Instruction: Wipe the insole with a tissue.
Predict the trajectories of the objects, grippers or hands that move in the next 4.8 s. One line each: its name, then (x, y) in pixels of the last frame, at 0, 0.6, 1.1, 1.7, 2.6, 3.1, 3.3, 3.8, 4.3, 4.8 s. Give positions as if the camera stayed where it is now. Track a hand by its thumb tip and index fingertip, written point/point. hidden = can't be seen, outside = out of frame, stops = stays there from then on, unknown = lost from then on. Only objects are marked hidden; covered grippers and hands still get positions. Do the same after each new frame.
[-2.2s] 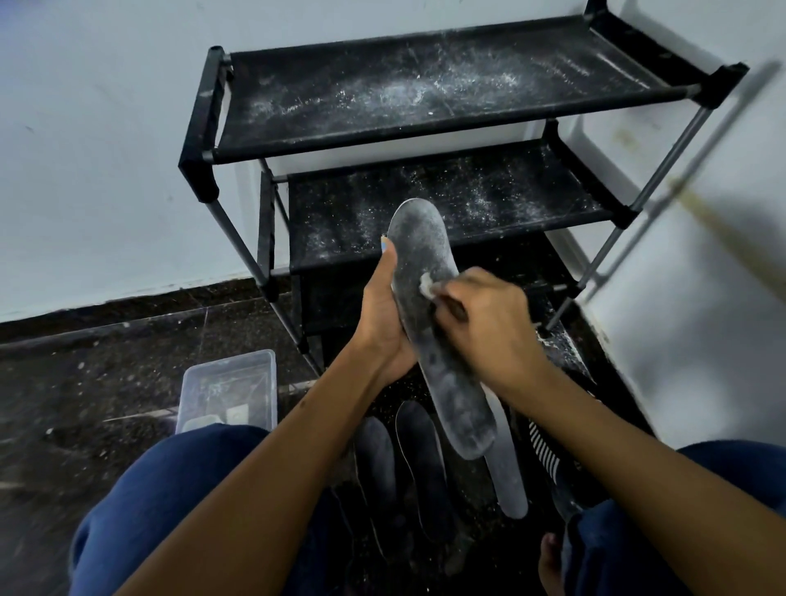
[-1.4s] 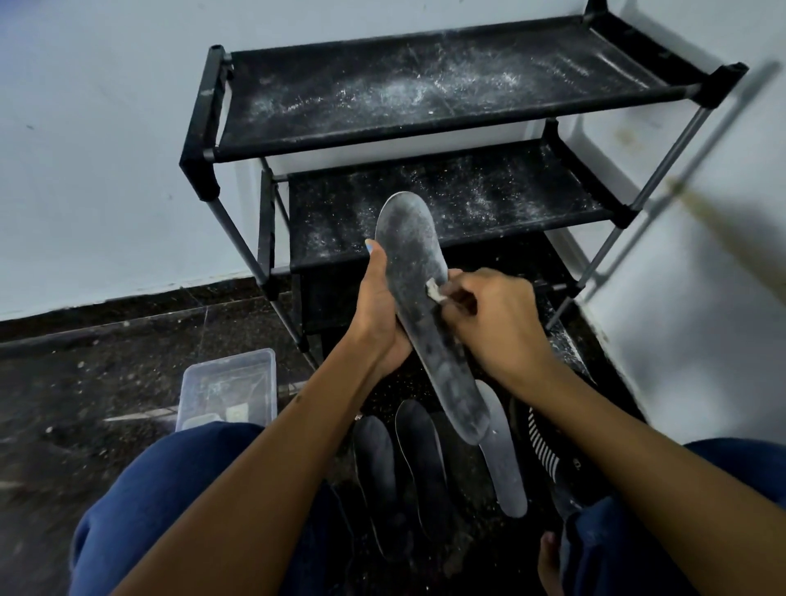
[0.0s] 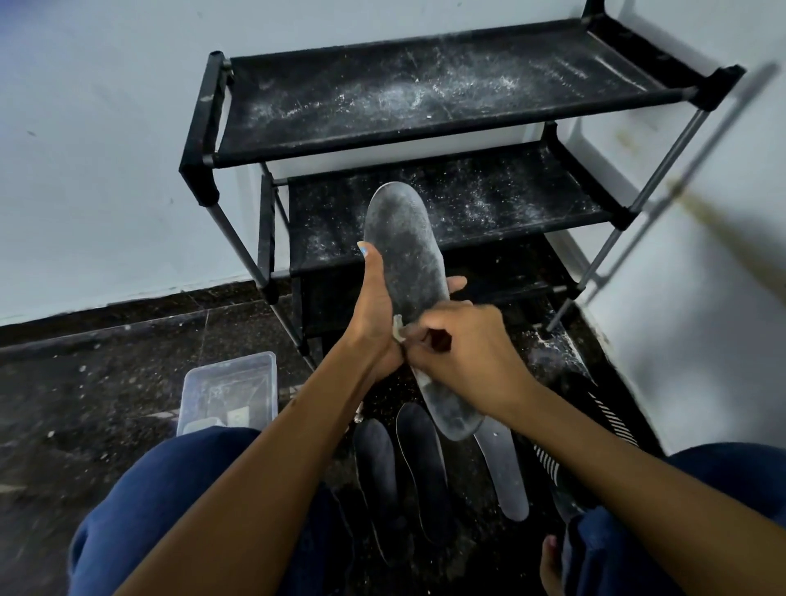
dusty dark grey insole: (421, 310) (421, 286) (430, 294) (433, 287) (429, 253) (437, 251) (425, 248) (432, 237) (429, 225) (403, 214)
crumpled white tissue: (400, 328) (405, 338) (414, 336) (429, 295) (411, 329) (423, 303) (408, 334) (421, 308) (426, 303) (415, 331)
left hand: (361, 242)/(436, 259) (404, 261)/(447, 285) (417, 269)/(447, 291) (429, 275)/(462, 294) (412, 259)/(443, 267) (424, 259)/(452, 269) (412, 254)/(440, 263) (427, 265)/(455, 284) (423, 260)/(448, 266) (403, 247)/(426, 251)
right hand: (410, 340)/(413, 343) (420, 350)/(428, 353) (426, 348)/(430, 349) (442, 306)/(438, 297) (421, 336)/(423, 337) (433, 309)/(425, 301) (414, 351)/(413, 347) (429, 320)/(424, 312) (440, 317)/(431, 310) (422, 347)/(421, 341)

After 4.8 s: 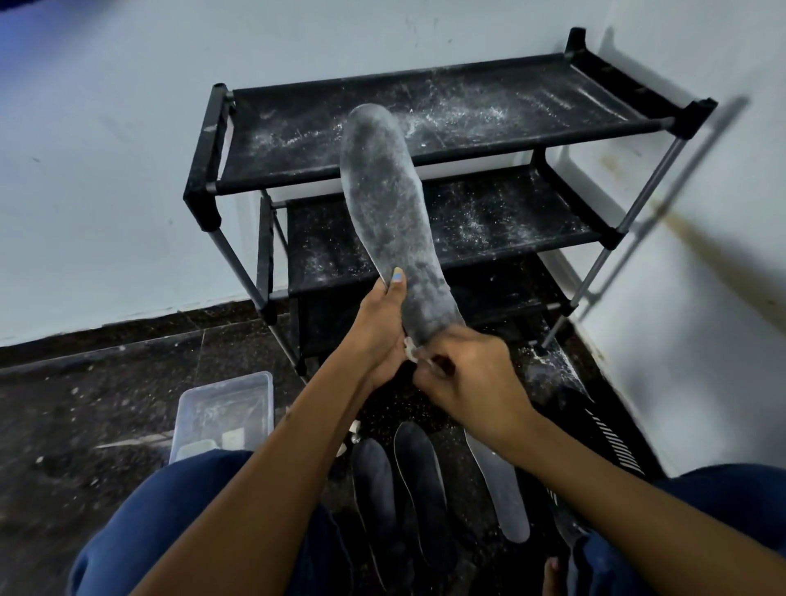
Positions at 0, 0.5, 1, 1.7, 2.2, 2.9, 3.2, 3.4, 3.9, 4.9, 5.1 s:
dusty dark grey insole: (399, 237) (402, 229) (395, 228) (420, 244) (426, 258) (443, 285) (448, 296) (433, 293) (439, 300) (443, 345) (438, 347)
crumpled white tissue: (413, 351) (429, 309) (428, 330) (426, 335) (451, 300) (455, 296) (456, 291) (428, 323) (436, 313) (443, 305) (434, 317)
left hand: (400, 269)/(422, 272) (410, 273)/(427, 276) (403, 272)/(420, 271) (420, 287)/(439, 290) (427, 298)/(448, 299) (450, 360)/(477, 323) (453, 374)/(476, 325) (433, 366)/(466, 322) (428, 362)/(459, 308) (428, 369)/(464, 326) (422, 358)/(455, 328)
right hand: (420, 367)/(419, 362) (446, 321)/(436, 307) (438, 348)/(435, 336) (432, 347)/(425, 334) (461, 308)/(455, 296) (465, 308)/(457, 294) (466, 301)/(460, 292) (440, 337)/(432, 320) (450, 325)/(440, 310) (458, 319)/(448, 305) (450, 326)/(439, 314)

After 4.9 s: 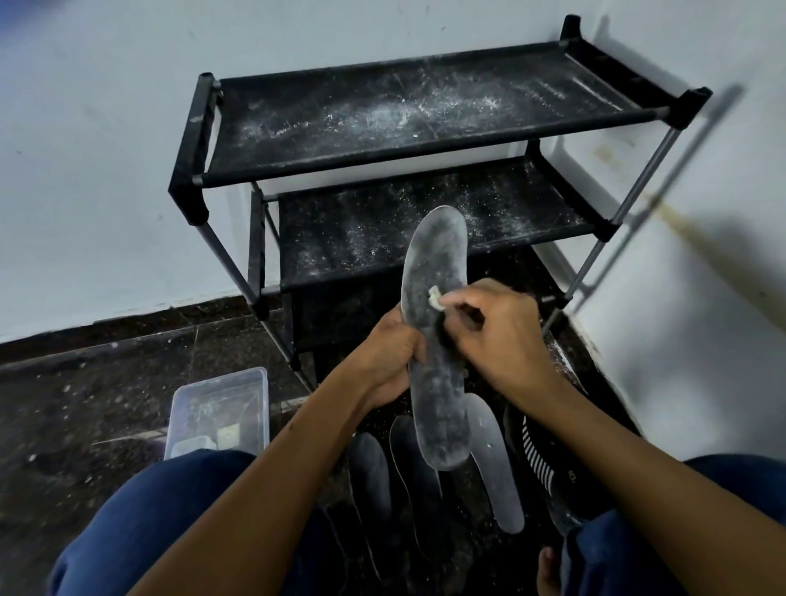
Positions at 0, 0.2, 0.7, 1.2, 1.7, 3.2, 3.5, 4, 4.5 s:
dusty dark grey insole: (436, 338) (431, 341) (442, 363) (442, 375) (456, 384) (460, 380) (469, 387) (454, 376) (455, 394)
crumpled white tissue: (436, 299) (427, 310) (455, 281) (437, 300) (447, 293) (426, 300) (469, 264) (504, 294) (483, 400)
left hand: (421, 362)/(457, 319) (415, 352)/(448, 322) (425, 358)/(457, 332) (425, 369)/(458, 313) (442, 373)/(479, 323) (451, 372)/(483, 326) (464, 381)/(494, 292) (444, 373)/(468, 306) (443, 377)/(452, 362)
right hand: (451, 312)/(441, 298) (443, 319)/(432, 307) (468, 291)/(462, 279) (452, 312)/(443, 298) (459, 302)/(452, 294) (441, 307)/(435, 292) (478, 271)/(473, 257) (509, 289)/(506, 275) (470, 399)/(458, 395)

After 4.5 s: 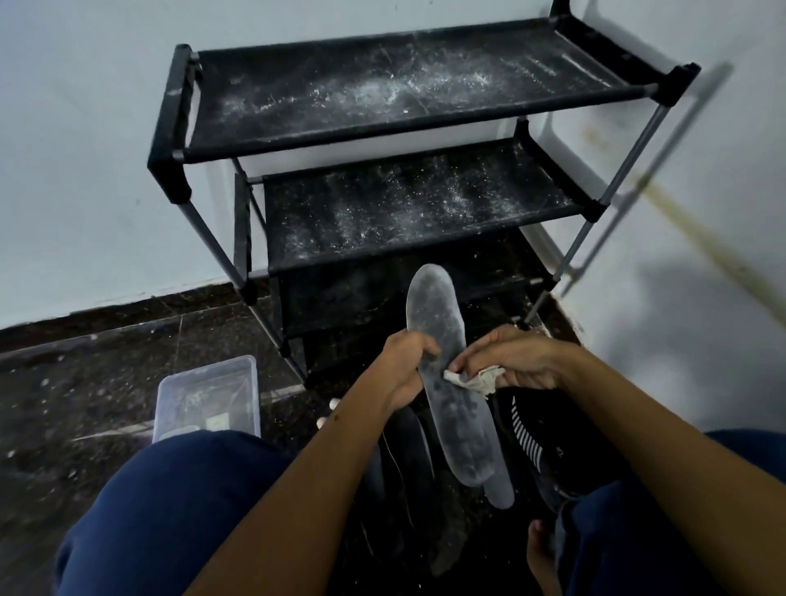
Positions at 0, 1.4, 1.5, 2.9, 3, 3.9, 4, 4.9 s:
dusty dark grey insole: (448, 375) (447, 442) (447, 444) (447, 442) (447, 443) (455, 455) stops
light grey insole: (494, 455) (494, 455) (479, 441) (486, 450) (489, 445) (522, 345) (515, 337) (532, 381)
crumpled white tissue: (476, 380) (458, 469) (464, 466) (499, 458) (504, 452) (588, 357) (577, 348) (539, 256)
left hand: (437, 358)/(444, 344) (441, 448)/(446, 451) (441, 447)/(446, 457) (461, 445)/(466, 443) (455, 434)/(462, 437) (471, 234)/(543, 274) (464, 221)/(552, 261) (509, 259)/(588, 290)
right hand: (464, 378)/(452, 375) (453, 451)/(453, 452) (462, 447)/(463, 449) (493, 452)/(497, 453) (502, 451)/(508, 448) (562, 351)/(585, 354) (553, 347)/(566, 345) (555, 259)/(539, 255)

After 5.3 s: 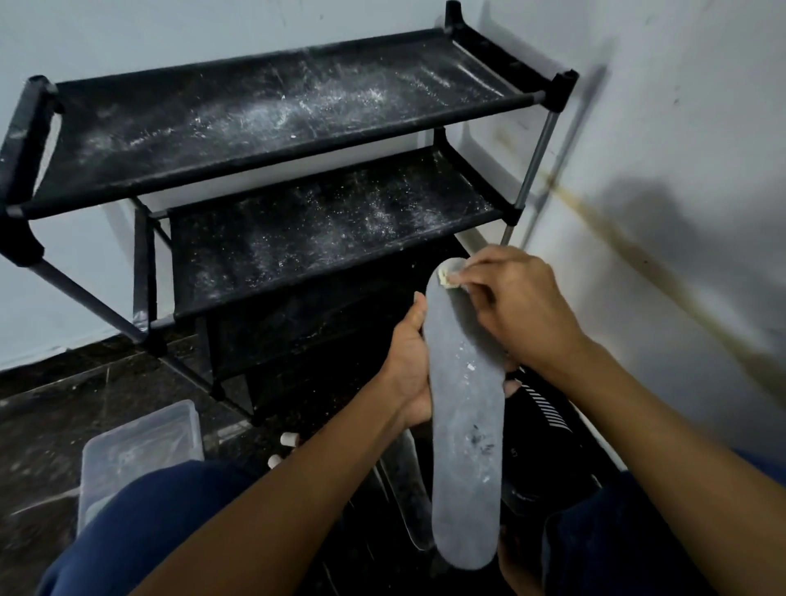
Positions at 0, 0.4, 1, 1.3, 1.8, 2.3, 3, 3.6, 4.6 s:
light grey insole: (467, 412) (463, 408) (438, 399) (440, 400) (446, 373) (470, 326) (477, 311) (451, 293) (438, 354)
crumpled white tissue: (448, 278) (450, 269) (415, 327) (430, 307) (440, 289) (461, 301) (476, 321) (574, 431) (428, 322)
left hand: (424, 290)/(499, 315) (421, 285)/(491, 308) (395, 285)/(466, 303) (389, 284)/(464, 300) (393, 275)/(467, 294) (410, 250)/(502, 264) (413, 246)/(519, 263) (381, 247)/(484, 257) (385, 286)/(457, 291)
right hand: (464, 277)/(451, 275) (466, 270)/(452, 268) (435, 338)/(416, 333) (446, 316)/(427, 310) (453, 296)/(441, 297) (487, 311)/(465, 302) (487, 323)/(478, 324) (561, 428)/(572, 414) (433, 310)/(419, 307)

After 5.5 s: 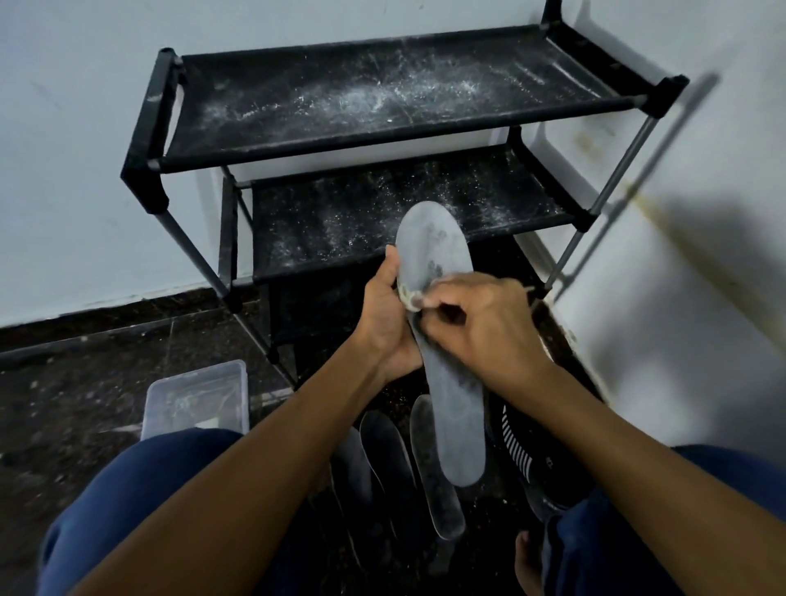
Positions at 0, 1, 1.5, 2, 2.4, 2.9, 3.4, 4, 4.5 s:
light grey insole: (446, 344) (428, 369) (411, 362) (411, 366) (410, 358) (407, 368) (396, 366) (370, 382) (383, 374)
crumpled white tissue: (411, 299) (407, 266) (375, 296) (388, 278) (357, 302) (374, 271) (372, 280) (355, 282) (389, 240)
left hand: (397, 244)/(466, 270) (391, 269)/(449, 291) (370, 269)/(430, 285) (375, 271)/(445, 291) (367, 269)/(419, 279) (392, 266)/(434, 287) (349, 260)/(429, 283) (329, 260)/(424, 286) (338, 266)/(442, 298)
right hand: (426, 313)/(418, 302) (415, 283)/(412, 272) (383, 312)/(373, 301) (401, 287)/(395, 273) (373, 319)/(358, 301) (387, 292)/(375, 279) (384, 289)/(379, 276) (370, 296)/(358, 280) (401, 258)/(397, 245)

